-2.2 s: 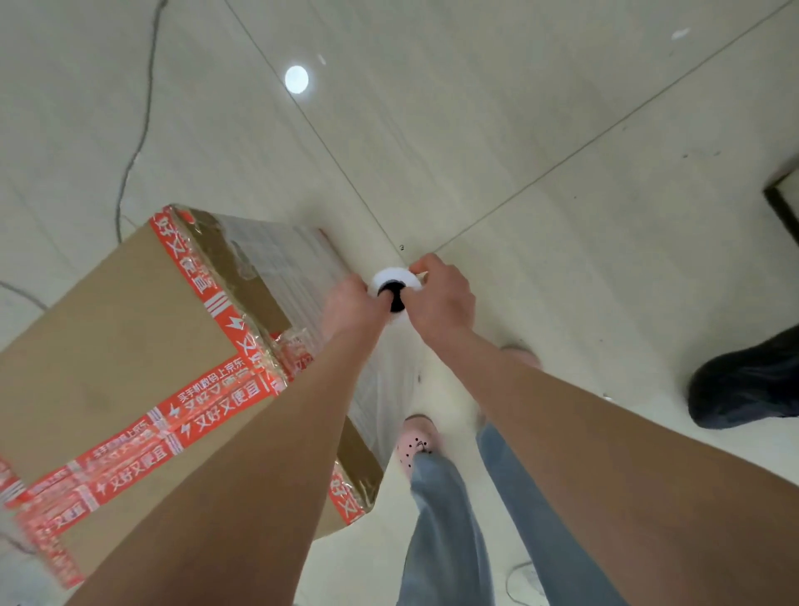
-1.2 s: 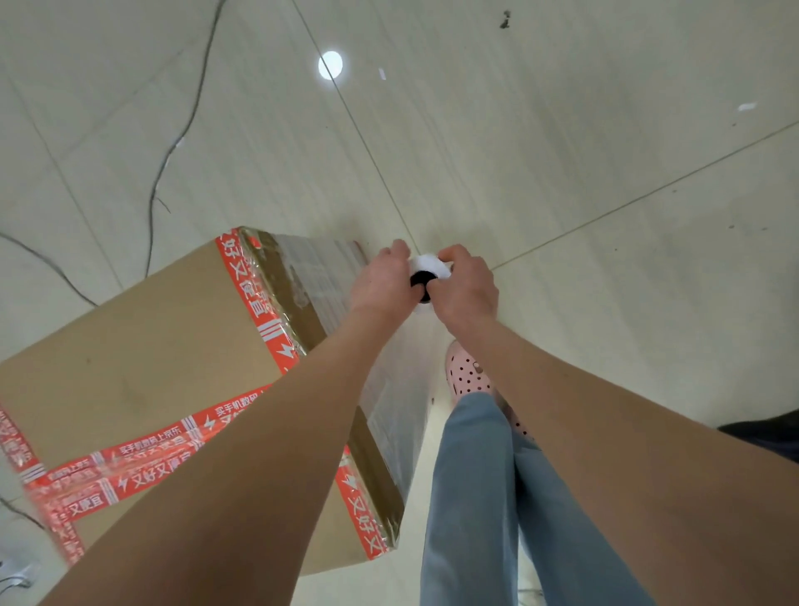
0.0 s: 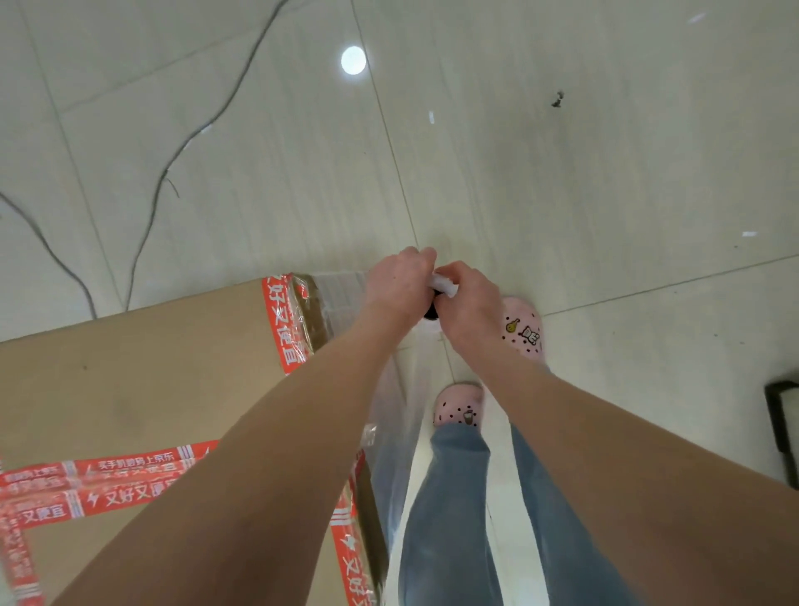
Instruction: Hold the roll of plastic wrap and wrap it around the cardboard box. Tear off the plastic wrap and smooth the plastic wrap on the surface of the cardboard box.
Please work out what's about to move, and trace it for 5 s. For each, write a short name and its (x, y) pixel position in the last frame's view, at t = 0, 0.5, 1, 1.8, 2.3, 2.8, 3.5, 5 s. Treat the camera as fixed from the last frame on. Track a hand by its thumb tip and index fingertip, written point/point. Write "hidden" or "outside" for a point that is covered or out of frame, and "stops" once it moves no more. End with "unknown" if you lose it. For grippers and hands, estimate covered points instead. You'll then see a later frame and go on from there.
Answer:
roll of plastic wrap: (433, 300) (408, 263) (389, 243) (362, 200) (318, 161) (288, 106) (288, 77) (317, 93)
sheet of clear plastic wrap: (404, 406) (381, 388) (379, 361) (360, 317) (332, 269) (314, 218) (309, 192) (327, 245)
left hand: (425, 274)/(420, 267) (394, 252)/(379, 235) (367, 224)/(367, 218) (335, 184)/(338, 183) (304, 156)/(299, 146) (270, 104)/(265, 122) (267, 66)/(264, 78) (293, 120)/(231, 112)
right hand: (447, 291)/(432, 276) (417, 257)/(417, 236) (395, 221)/(397, 212) (366, 180)/(358, 165) (319, 143)/(318, 132) (281, 77)/(279, 65) (285, 46)/(271, 35) (297, 115)/(235, 78)

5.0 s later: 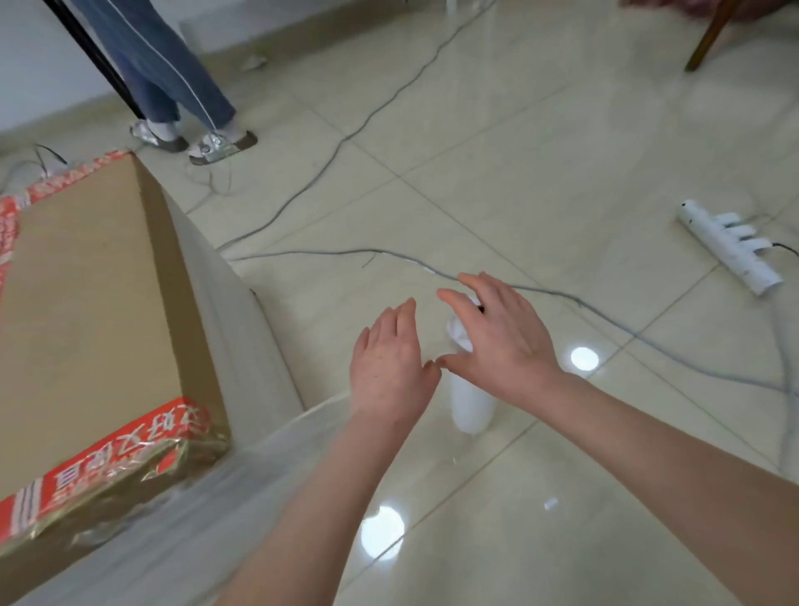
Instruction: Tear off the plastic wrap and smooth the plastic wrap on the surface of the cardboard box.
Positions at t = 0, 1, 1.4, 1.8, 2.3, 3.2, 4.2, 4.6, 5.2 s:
roll of plastic wrap: (472, 372) (481, 424) (484, 434) (487, 447) (492, 464) (506, 518) stops
sheet of clear plastic wrap: (293, 450) (285, 448) (278, 438) (278, 437) (297, 484) (301, 430) (270, 496) (277, 460) (303, 456)
left hand: (431, 355)/(407, 293) (438, 334)/(435, 337) (433, 339)/(432, 339) (431, 349)/(426, 355) (413, 403)/(408, 406) (453, 362)/(444, 347) (472, 435)/(470, 441) (448, 405)/(429, 361) (460, 393)/(440, 370)
right hand: (437, 359)/(441, 287) (448, 345)/(435, 322) (433, 336)/(430, 329) (432, 337)/(430, 335) (436, 331)/(432, 330) (460, 379)/(435, 320) (482, 366)/(479, 372) (465, 395)/(450, 377) (463, 380)/(458, 383)

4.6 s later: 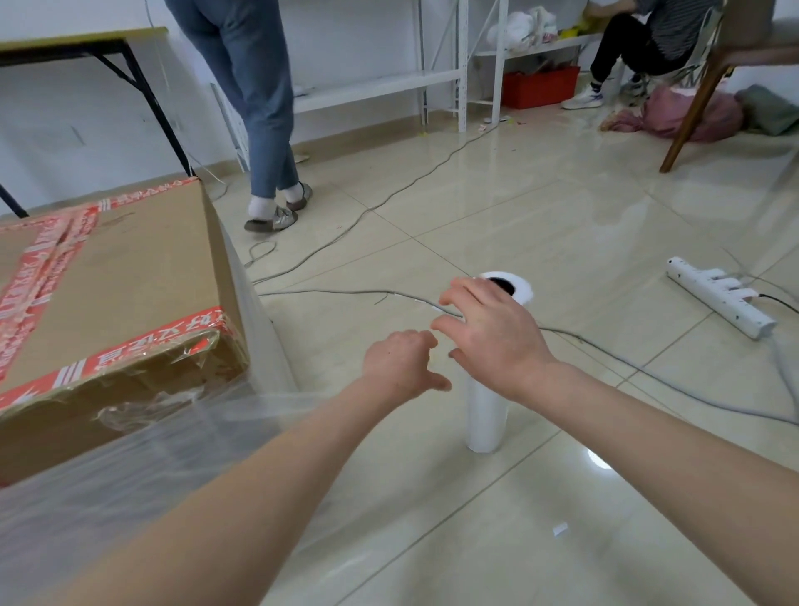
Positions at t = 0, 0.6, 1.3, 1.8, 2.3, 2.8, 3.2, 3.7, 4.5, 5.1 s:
sheet of clear plastic wrap: (281, 419) (305, 421) (305, 409) (320, 420) (322, 414) (306, 430) (327, 417) (314, 421) (329, 440) (320, 438)
left hand: (449, 379)/(433, 342) (461, 372)/(443, 355) (439, 378)/(441, 385) (463, 395)/(453, 363) (446, 394)/(443, 403) (430, 400)/(427, 388) (455, 391)/(446, 390) (430, 424)/(421, 432) (445, 419)/(442, 421) (440, 427)/(445, 435)
right hand: (466, 360)/(452, 340) (464, 357)/(460, 365) (468, 356)/(461, 359) (460, 373)/(451, 379) (467, 378)/(457, 393) (463, 398)/(451, 391) (460, 393)/(452, 400) (470, 399)/(457, 410) (466, 419)/(458, 405) (465, 421)/(461, 438)

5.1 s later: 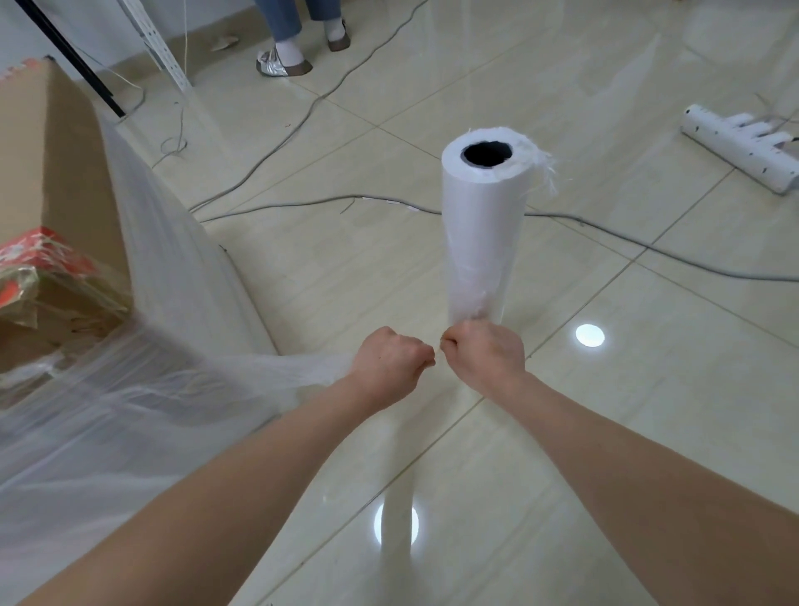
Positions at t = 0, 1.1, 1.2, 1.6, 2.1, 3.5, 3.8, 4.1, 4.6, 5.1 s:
sheet of clear plastic wrap: (287, 377) (306, 384) (303, 387) (295, 384) (289, 389) (292, 393) (285, 394) (290, 392) (305, 392) (300, 390)
left hand: (427, 345)/(433, 352) (430, 349)/(427, 352) (429, 351)/(427, 356) (422, 377)/(424, 378) (405, 370)/(399, 373) (400, 391)/(400, 393) (397, 393)/(390, 401) (438, 392)/(432, 342) (416, 384)/(421, 392) (379, 340)/(394, 343)
right hand: (455, 333)/(452, 352) (446, 345)/(441, 338) (438, 352)/(433, 347) (449, 359)/(435, 360) (430, 367)/(432, 373) (431, 365)/(445, 355) (430, 388)/(419, 364) (441, 371)/(440, 375) (449, 364)/(448, 370) (469, 363)/(463, 367)

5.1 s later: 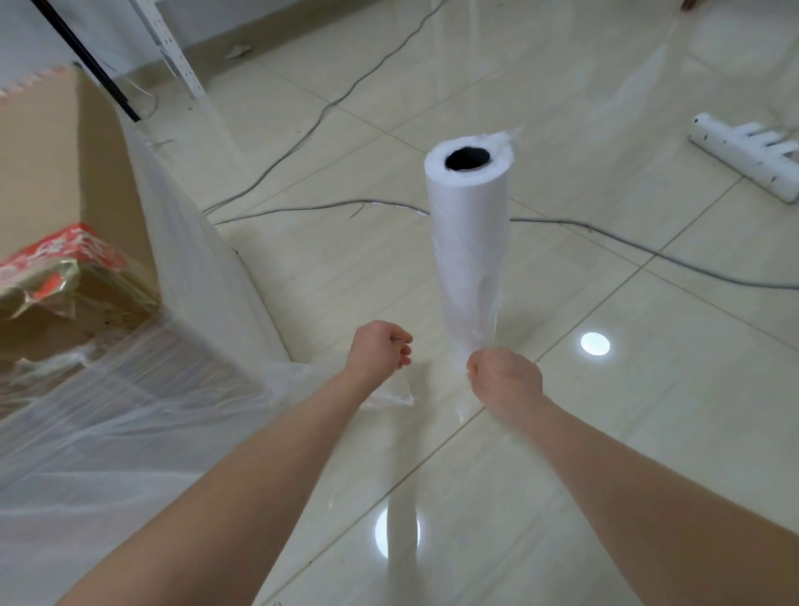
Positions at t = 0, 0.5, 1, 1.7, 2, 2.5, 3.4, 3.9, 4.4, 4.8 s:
roll of plastic wrap: (469, 247) (469, 247) (475, 201) (464, 190) (461, 164) (454, 126) (440, 150) stops
sheet of clear plastic wrap: (312, 387) (323, 390) (323, 390) (323, 390) (323, 390) (323, 390) (323, 390) (303, 398) (323, 376) (324, 354)
left hand: (390, 340)/(405, 344) (414, 274)/(399, 263) (446, 111)/(452, 169) (435, 150)/(453, 158) (438, 113)/(446, 130) (432, 68)/(433, 82) (346, 264)/(319, 263) (325, 378)/(324, 376) (304, 378)/(299, 377) (285, 386)/(273, 380)
right hand: (479, 365)/(473, 368) (513, 295)/(506, 290) (508, 115)/(508, 159) (475, 140)/(461, 151) (463, 113)/(453, 107) (465, 70)/(451, 83) (347, 235)/(332, 224) (295, 324)/(279, 329) (284, 383)/(262, 352) (274, 340)/(289, 327)

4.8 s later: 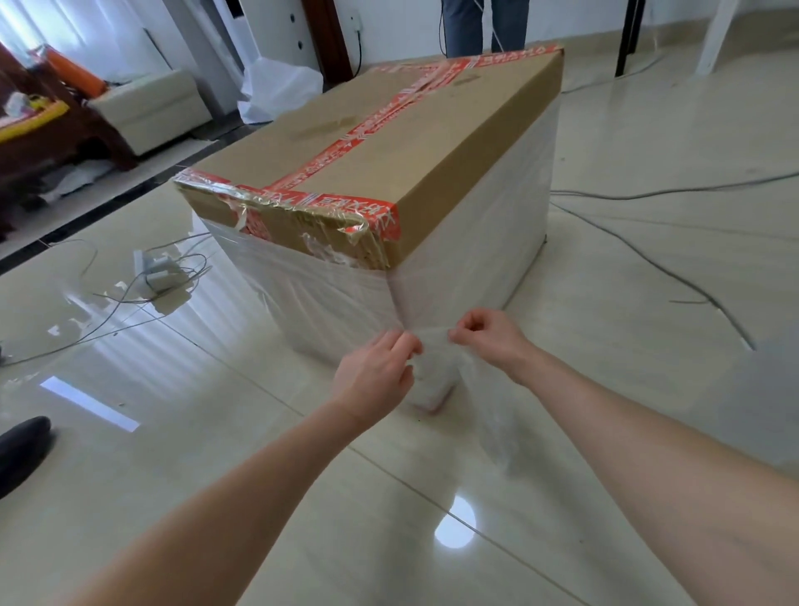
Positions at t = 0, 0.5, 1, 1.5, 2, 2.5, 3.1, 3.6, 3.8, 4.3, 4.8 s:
sheet of clear plastic wrap: (468, 375) (482, 340) (474, 311) (470, 298) (477, 308) (478, 282) (467, 282) (474, 280) (464, 291) (462, 282) (468, 294)
left hand: (408, 367)/(413, 355) (449, 341)/(440, 337) (478, 234)/(470, 238) (487, 209)/(489, 216) (533, 258)/(536, 237) (543, 205)/(531, 198) (500, 211)/(504, 204) (503, 196)/(505, 194) (549, 246)/(564, 209) (498, 233)/(495, 217) (500, 217)/(494, 215)
right hand: (448, 334)/(459, 338) (490, 288)/(498, 303) (510, 266)/(507, 276) (540, 246)/(536, 253) (553, 241)/(546, 247) (553, 273)/(551, 284) (533, 269)/(530, 280) (533, 266)/(529, 273) (532, 262)/(526, 269) (524, 264)/(523, 270) (529, 316)/(533, 318)

